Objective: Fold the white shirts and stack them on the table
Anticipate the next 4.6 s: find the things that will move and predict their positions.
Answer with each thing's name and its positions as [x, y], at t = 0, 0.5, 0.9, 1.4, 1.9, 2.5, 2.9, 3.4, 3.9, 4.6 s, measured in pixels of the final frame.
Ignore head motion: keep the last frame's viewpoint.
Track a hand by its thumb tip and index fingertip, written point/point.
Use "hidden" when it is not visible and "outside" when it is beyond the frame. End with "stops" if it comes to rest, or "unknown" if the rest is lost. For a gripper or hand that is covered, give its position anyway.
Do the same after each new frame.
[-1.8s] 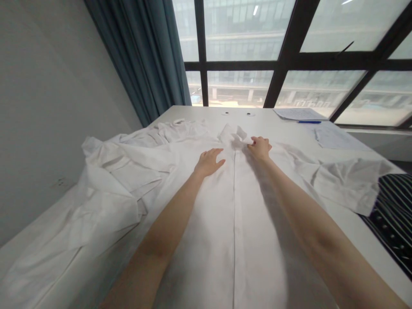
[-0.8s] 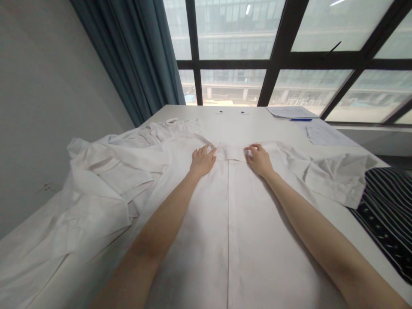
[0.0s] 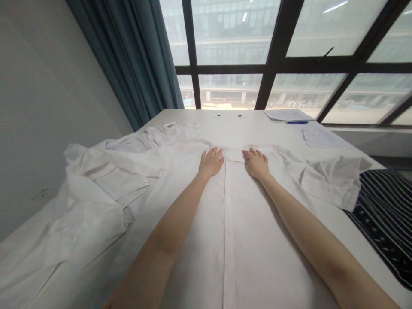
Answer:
left hand: [223, 157]/[223, 151] [215, 156]/[216, 150] [221, 157]/[229, 153] [229, 162]/[232, 153] [225, 157]/[221, 150] [229, 161]/[231, 153] [233, 160]/[231, 151] [225, 159]/[219, 150] [211, 155]/[210, 151] [229, 166]/[232, 158]
right hand: [250, 158]/[243, 152] [247, 157]/[245, 151] [252, 156]/[246, 150] [241, 158]/[235, 153] [244, 158]/[246, 150] [239, 161]/[233, 153] [239, 160]/[236, 153] [239, 159]/[242, 151] [246, 156]/[247, 152] [250, 159]/[240, 154]

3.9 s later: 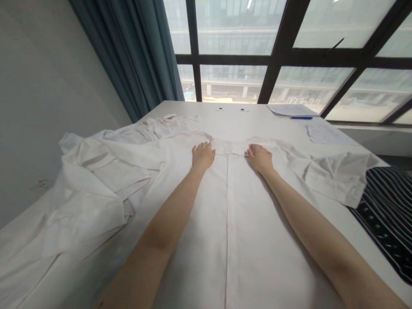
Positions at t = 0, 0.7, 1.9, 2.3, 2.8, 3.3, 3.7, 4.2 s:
white long-sleeved shirt: [228, 216] [229, 216] [228, 224] [233, 241] [230, 238] stops
left hand: [214, 149]/[212, 144] [232, 160]/[235, 153] [232, 163]/[235, 153] [240, 167]/[263, 179] [205, 234]/[218, 219] [187, 250]/[190, 216] [172, 249]/[182, 227] [175, 270]/[184, 260]
right hand: [250, 150]/[250, 146] [253, 154]/[243, 148] [352, 152]/[370, 141] [301, 169]/[288, 141] [293, 183]/[282, 177] [301, 176]/[290, 171] [303, 178]/[292, 171] [305, 185]/[295, 183]

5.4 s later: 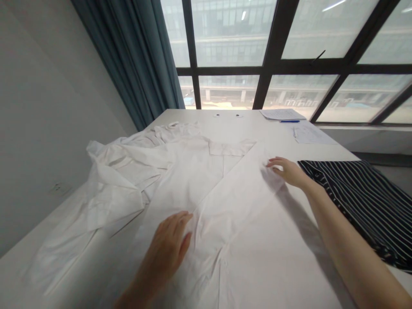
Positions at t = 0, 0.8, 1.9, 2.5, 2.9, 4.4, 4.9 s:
left hand: [188, 233]/[194, 221] [186, 226]/[184, 230] [189, 237]/[195, 220] [191, 238]/[197, 234] [208, 270]/[224, 253] [195, 241]/[202, 224] [190, 234]/[192, 232]
right hand: [273, 169]/[265, 169] [283, 167]/[282, 168] [282, 171]/[286, 169] [290, 170]/[291, 171] [244, 187]/[240, 181] [268, 153]/[269, 150] [273, 151]/[272, 151]

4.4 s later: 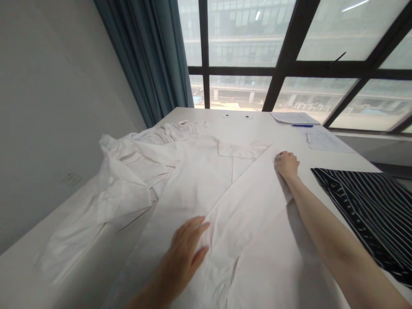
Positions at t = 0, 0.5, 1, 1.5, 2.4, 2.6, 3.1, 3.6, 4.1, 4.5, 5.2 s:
left hand: [201, 244]/[209, 226] [197, 236]/[198, 234] [192, 225]/[192, 227] [215, 281]/[223, 265] [212, 266]/[229, 244] [210, 261]/[227, 241] [211, 261]/[226, 236] [210, 261]/[227, 236] [210, 261]/[227, 238] stops
right hand: [279, 157]/[280, 155] [284, 156]/[283, 155] [245, 191]/[240, 185] [241, 202]/[233, 197] [237, 216]/[225, 215] [238, 214]/[227, 208] [237, 216]/[230, 215] [242, 208]/[236, 208] [241, 205]/[238, 206] [241, 208]/[236, 208] [244, 202]/[241, 209]

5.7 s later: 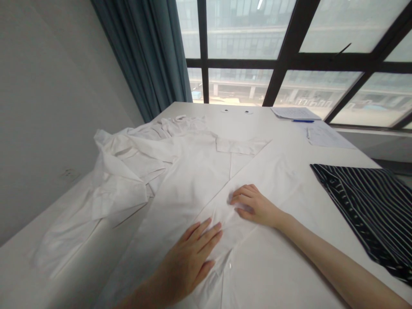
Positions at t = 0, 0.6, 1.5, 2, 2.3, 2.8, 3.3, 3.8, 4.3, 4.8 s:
left hand: [205, 256]/[225, 235] [206, 255]/[224, 236] [209, 263]/[226, 240] stops
right hand: [238, 209]/[231, 207] [247, 200]/[245, 206] [242, 198]/[232, 182] [259, 170]/[258, 160] [264, 162]/[266, 154] [267, 153]/[269, 147] [243, 193]/[235, 182] [266, 179]/[263, 167] [277, 167]/[274, 158] [230, 209]/[222, 193]

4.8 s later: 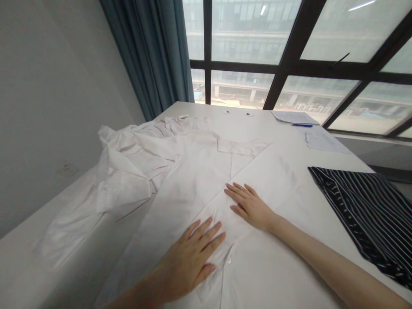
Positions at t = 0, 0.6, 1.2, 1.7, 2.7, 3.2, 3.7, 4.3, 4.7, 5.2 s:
white long-sleeved shirt: [229, 216] [229, 216] [228, 214] [228, 212] [227, 223] [227, 228] [228, 227] [229, 228] [229, 234] [227, 226]
left hand: [210, 259]/[226, 237] [210, 260]/[226, 238] [209, 262]/[227, 237] [210, 264]/[226, 237] [212, 287]/[230, 254] [218, 274]/[231, 260] [189, 196]/[197, 183] [128, 143]/[127, 136] [200, 193]/[207, 183] [192, 165]/[200, 157]
right hand: [231, 206]/[223, 191] [256, 168]/[255, 160] [262, 155]/[264, 149] [264, 152]/[266, 147] [264, 184]/[261, 172] [270, 186]/[266, 176] [258, 205]/[251, 194] [257, 205]/[250, 194] [265, 205]/[257, 191] [264, 235]/[258, 203]

